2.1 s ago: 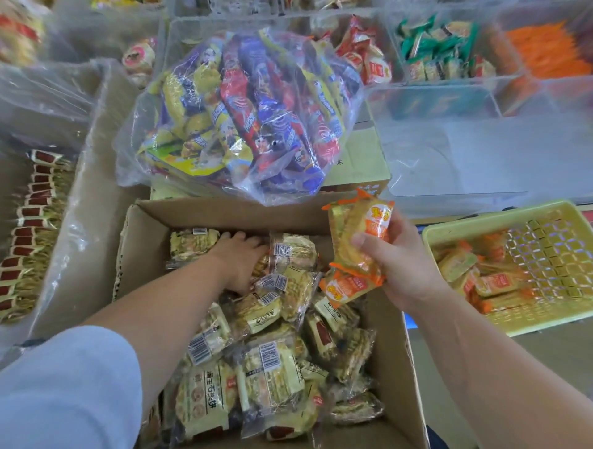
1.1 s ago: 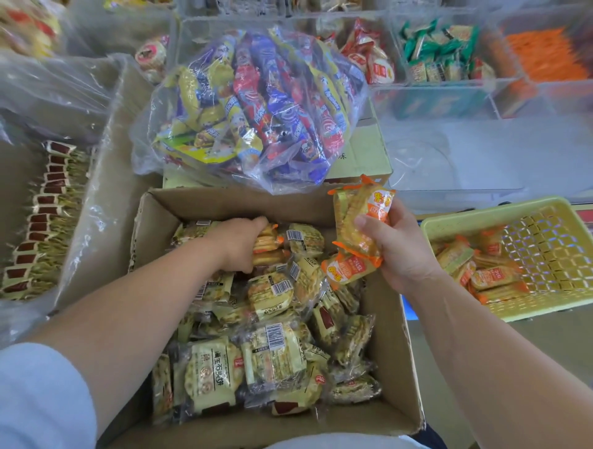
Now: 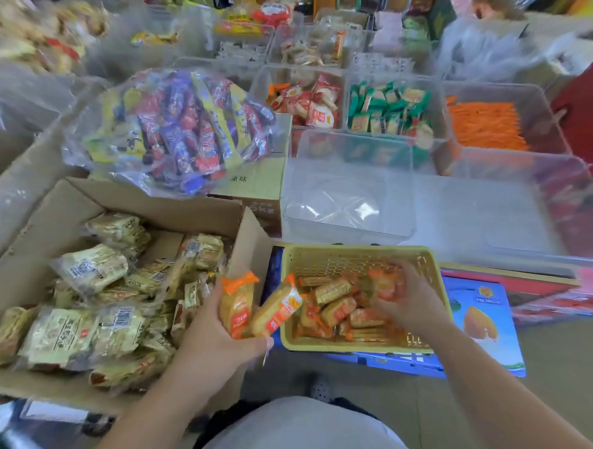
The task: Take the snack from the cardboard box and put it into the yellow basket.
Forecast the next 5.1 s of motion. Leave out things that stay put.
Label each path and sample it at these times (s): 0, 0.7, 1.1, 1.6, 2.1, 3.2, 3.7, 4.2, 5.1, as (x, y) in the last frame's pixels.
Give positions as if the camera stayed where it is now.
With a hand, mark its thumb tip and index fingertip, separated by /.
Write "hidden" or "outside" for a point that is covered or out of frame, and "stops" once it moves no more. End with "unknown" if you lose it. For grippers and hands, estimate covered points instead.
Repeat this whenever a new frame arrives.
bunch of orange snack packets: (386, 282) (370, 303) (369, 302) (369, 302) (369, 302) (369, 302) (369, 302) (369, 302) hidden
pair of orange snack packets: (257, 307) (339, 317) hidden hidden hidden hidden hidden hidden hidden
orange snack packet: hidden hidden hidden hidden (178, 243) (228, 270) (226, 265) (164, 244) (318, 296)
left hand: (272, 345)/(255, 292) (340, 326)/(332, 268) (190, 292)/(174, 264) (178, 272)/(185, 246) (162, 308)/(180, 268) (216, 280)/(216, 248) (207, 277)/(218, 248) (142, 246)/(157, 235) (330, 319)/(319, 276)
right hand: (373, 302)/(385, 262) (365, 317)/(367, 293) (283, 295)/(283, 278) (161, 262)/(171, 251) (184, 248)/(205, 232) (145, 308)/(184, 286) (151, 311)/(186, 283) (107, 270)/(181, 244) (384, 324)/(388, 302)

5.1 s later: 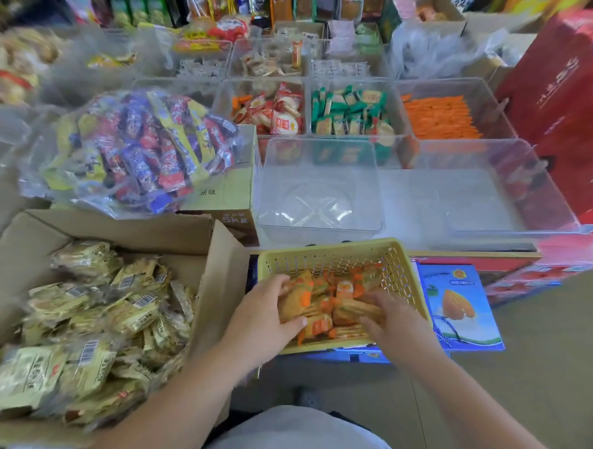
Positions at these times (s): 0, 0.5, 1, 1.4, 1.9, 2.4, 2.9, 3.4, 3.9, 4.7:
orange snack packet: (296, 298) (320, 308) stops
pale yellow cracker packet: (90, 365) (90, 365) (90, 365) (90, 365) (90, 365) (90, 365) (98, 351) (101, 270) (107, 272) (107, 272)
pale yellow cracker packet: hidden hidden hidden hidden hidden hidden hidden hidden (117, 360) (131, 345)
pale yellow cracker packet: (26, 375) (26, 375) (26, 375) (26, 375) (26, 375) (26, 375) (14, 373) (39, 362) (73, 357) outside
left hand: (307, 319)/(293, 278) (162, 316)/(137, 286) (80, 290)/(39, 286) (108, 268)/(91, 266) (140, 304)/(151, 281) (21, 387)/(45, 325) (1, 390)/(11, 341) (25, 395)/(33, 325) (56, 386)/(69, 331) outside
right hand: (361, 316)/(364, 295) (254, 336)/(255, 310) (153, 343)/(166, 313) (160, 341)/(168, 314) (162, 338)/(167, 313) (58, 362)/(123, 369) (40, 391)/(138, 324) (85, 307)/(102, 298) (106, 367)/(138, 316) (128, 348)/(143, 328)

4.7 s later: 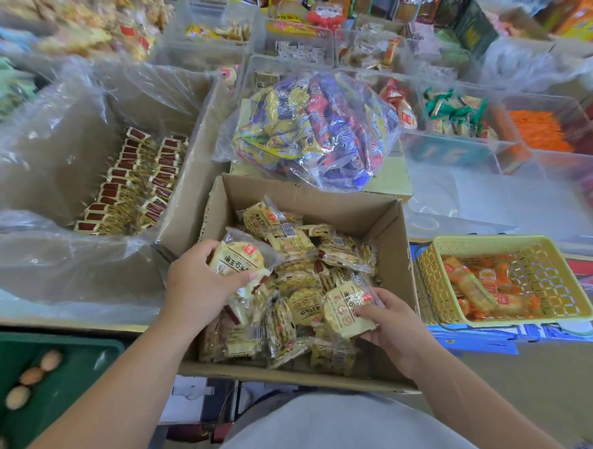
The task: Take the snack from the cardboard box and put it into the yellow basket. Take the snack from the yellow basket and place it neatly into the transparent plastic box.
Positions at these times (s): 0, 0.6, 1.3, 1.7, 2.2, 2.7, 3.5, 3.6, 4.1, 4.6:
pale yellow cracker packet: (349, 308) (376, 302) (560, 279) (565, 272) (510, 236) (488, 188) (462, 213) (456, 222) (465, 224) (465, 224)
pale yellow cracker packet: (239, 263) (307, 263) (539, 300) (543, 279) (500, 222) (484, 219) (491, 223) (490, 224) (502, 220) (548, 189)
pale yellow cracker packet: (246, 298) (344, 292) (524, 278) (525, 260) hidden hidden hidden hidden hidden (544, 212)
left hand: (256, 274)/(234, 264) (307, 260)/(300, 248) (528, 298)/(491, 278) (529, 273)/(501, 264) (481, 222)/(472, 222) (467, 220)/(453, 220) (481, 222)/(453, 223) (480, 223)/(451, 225) (487, 223)/(466, 224) (549, 198)/(512, 187)
right hand: (353, 310)/(352, 294) (381, 292)/(368, 278) (573, 282)/(564, 272) (592, 305)/(552, 255) (517, 245)/(511, 227) (499, 176)/(495, 189) (460, 213)/(462, 209) (458, 218)/(454, 221) (469, 207)/(452, 211) (532, 186)/(500, 191)

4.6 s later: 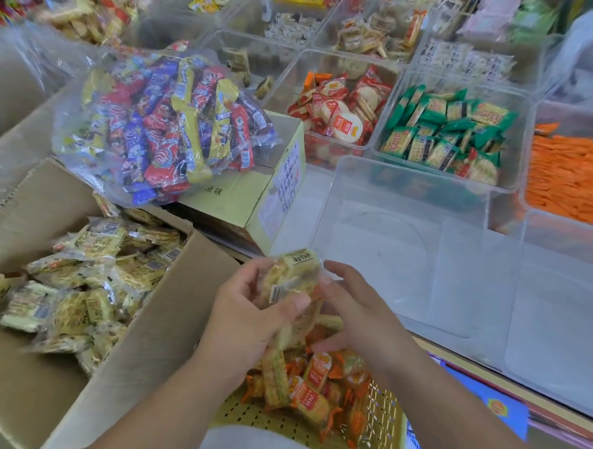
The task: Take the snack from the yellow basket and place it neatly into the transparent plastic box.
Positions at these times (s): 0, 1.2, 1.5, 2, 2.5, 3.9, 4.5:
pale yellow cracker packet: (292, 285) (331, 277) (336, 275) stops
pale yellow cracker packet: (298, 319) (260, 287) (260, 281) (331, 294) (358, 278) (340, 263) (251, 278)
left hand: (313, 300)/(290, 262) (244, 279)/(257, 267) (279, 297)/(270, 269) (324, 311)/(319, 286) (345, 281)/(349, 259) (321, 298)/(305, 251) (59, 344)/(46, 317)
right hand: (319, 270)/(317, 260) (331, 272)/(332, 266) (332, 259)/(335, 252) (350, 275)/(338, 268) (349, 292)/(347, 260) (331, 258)/(336, 247) (85, 331)/(105, 302)

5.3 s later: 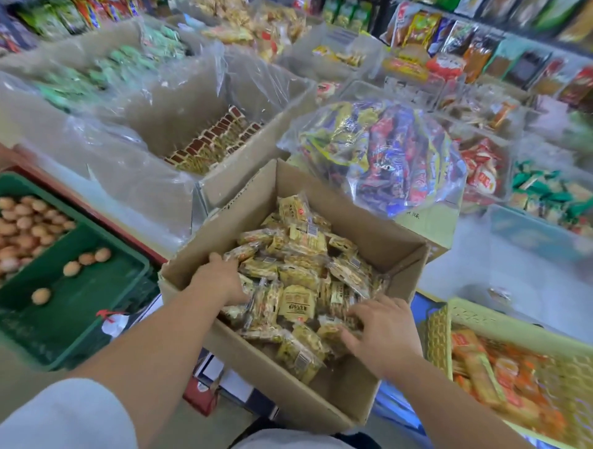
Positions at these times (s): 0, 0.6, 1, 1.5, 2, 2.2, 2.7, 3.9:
pale yellow cracker packet: hidden hidden hidden hidden (265, 286) (299, 276) (504, 305) (488, 278)
pale yellow cracker packet: hidden hidden hidden hidden (244, 317) (284, 333) (551, 378) (556, 295)
pale yellow cracker packet: hidden hidden hidden hidden hidden (261, 264) (470, 281) (490, 266)
left hand: (250, 299)/(230, 267) (263, 302)/(257, 279) (251, 295)/(252, 286) (247, 296)/(250, 284) (245, 275)/(243, 288) (267, 279)/(267, 282) (479, 316)/(509, 313) (502, 278)/(484, 272)
right hand: (338, 324)/(350, 319) (341, 320)/(351, 321) (343, 321)/(353, 325) (343, 322)/(358, 330) (343, 323)/(354, 326) (348, 317)/(344, 288) (486, 334)/(482, 277) (499, 272)/(498, 287)

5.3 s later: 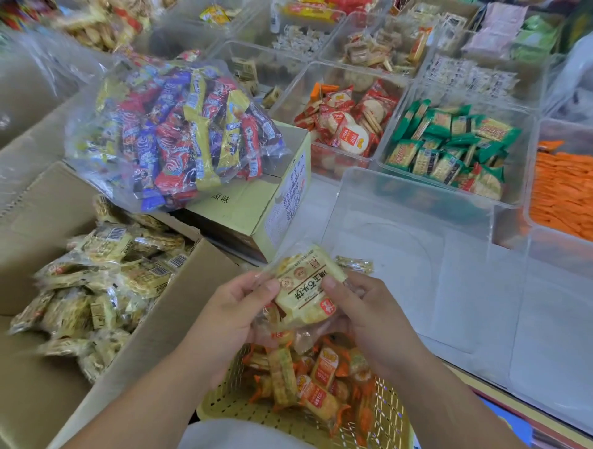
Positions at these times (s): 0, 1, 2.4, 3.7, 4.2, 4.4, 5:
pale yellow cracker packet: (305, 285) (370, 227) (351, 250) stops
pale yellow cracker packet: (273, 315) (281, 288) (337, 260) (338, 245) stops
left hand: (279, 278)/(290, 278) (263, 279)/(274, 280) (350, 261)/(343, 226) (233, 316)/(231, 283) (54, 334)/(37, 311) (50, 311)/(42, 283) (78, 320)/(75, 284)
right hand: (321, 275)/(308, 282) (382, 242)/(376, 222) (338, 277)/(335, 249) (318, 245)/(332, 222) (62, 362)/(98, 335) (83, 350)/(126, 342) (91, 340)/(128, 327)

